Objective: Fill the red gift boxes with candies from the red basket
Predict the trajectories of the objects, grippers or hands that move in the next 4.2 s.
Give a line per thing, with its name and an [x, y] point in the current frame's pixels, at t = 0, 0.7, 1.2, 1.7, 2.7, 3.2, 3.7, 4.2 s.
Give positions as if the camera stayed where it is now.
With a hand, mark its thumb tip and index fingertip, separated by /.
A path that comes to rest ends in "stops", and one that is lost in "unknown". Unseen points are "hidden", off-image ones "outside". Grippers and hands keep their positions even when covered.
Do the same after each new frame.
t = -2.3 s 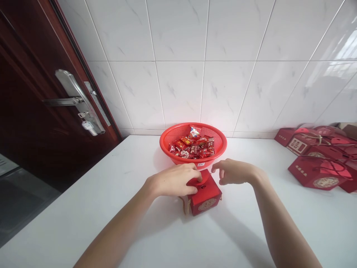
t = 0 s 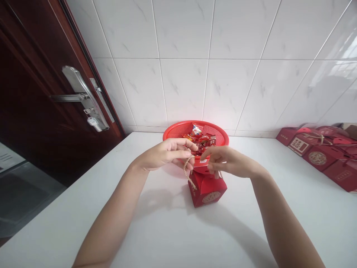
red gift box with rope handles: [207, 188] [215, 180] [211, 179] [205, 198] [205, 197] [216, 194] stops
left hand: [195, 155]/[197, 154] [213, 159]/[213, 147] [205, 157]/[207, 147] [208, 182]/[215, 178] [214, 188]/[216, 178] [223, 180]/[221, 176] [222, 182]/[217, 178] [222, 178]/[217, 178]
right hand: [209, 169]/[203, 167] [207, 150]/[206, 143] [213, 154]/[210, 143] [212, 180]/[196, 177] [213, 175]/[203, 175] [225, 162]/[220, 166] [219, 165]/[216, 172] [214, 169]/[215, 173]

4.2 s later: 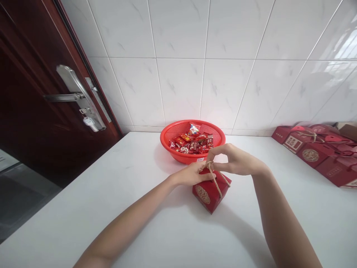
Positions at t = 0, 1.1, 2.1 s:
red gift box with rope handles: [211, 191] [214, 188] [213, 184]
left hand: [218, 176]/[213, 176] [221, 194]/[221, 168] [218, 189]/[215, 169]
right hand: [210, 166]/[211, 170] [215, 159]/[218, 161] [218, 155]/[214, 156]

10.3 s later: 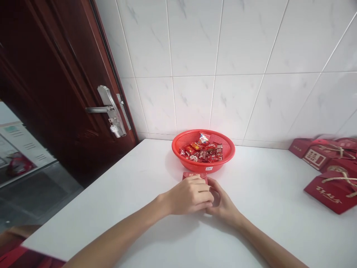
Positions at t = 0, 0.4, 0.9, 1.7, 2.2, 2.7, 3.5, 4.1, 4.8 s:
left hand: [213, 201]/[208, 203] [189, 187]/[177, 201] [195, 199]/[190, 202] [202, 198]/[200, 198] [199, 192]/[197, 184] [195, 174]/[200, 174] [206, 151]/[208, 148] [213, 136]/[210, 138] [212, 143]/[211, 144]

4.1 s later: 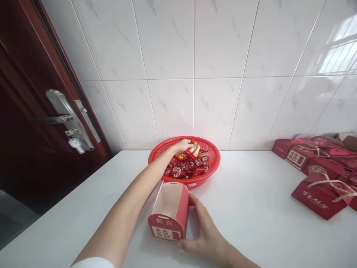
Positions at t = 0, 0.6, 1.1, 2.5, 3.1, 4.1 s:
bunch of red wrapped candies: hidden hidden [197, 159] [210, 187] [207, 190] [199, 197]
left hand: [197, 144]/[195, 146] [197, 152]/[196, 152] [203, 153]/[201, 154] [226, 179]/[218, 186] [221, 182]/[223, 185] [194, 166]/[196, 162]
right hand: [177, 249]/[184, 194] [181, 241]/[185, 195] [184, 239]/[184, 194] [204, 194]/[198, 189] [206, 193]/[197, 190] [197, 203]/[196, 202]

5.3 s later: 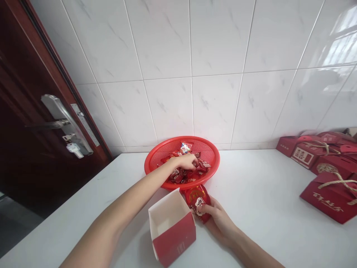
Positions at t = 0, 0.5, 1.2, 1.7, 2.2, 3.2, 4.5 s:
red gift box with cream label: [172, 227] [172, 227] [172, 227] [179, 242] [176, 243] [192, 262] outside
bunch of red wrapped candies: [199, 203] [202, 204] [206, 206] [181, 210] [173, 208] [194, 246] [171, 258]
small red wrapped candy: [196, 165] [195, 159] [160, 192] [158, 218] [162, 233] hidden hidden
left hand: [194, 170]/[197, 170] [193, 154]/[197, 154] [161, 188]/[165, 182] [166, 217]/[175, 207] [156, 230]/[170, 206] [159, 257]/[175, 200] [161, 257]/[172, 197]
right hand: [196, 208]/[195, 197] [198, 200]/[199, 204] [205, 199]/[205, 202] [186, 211]/[187, 210] [181, 204]/[175, 202] [199, 243]/[186, 240] [171, 231]/[154, 253]

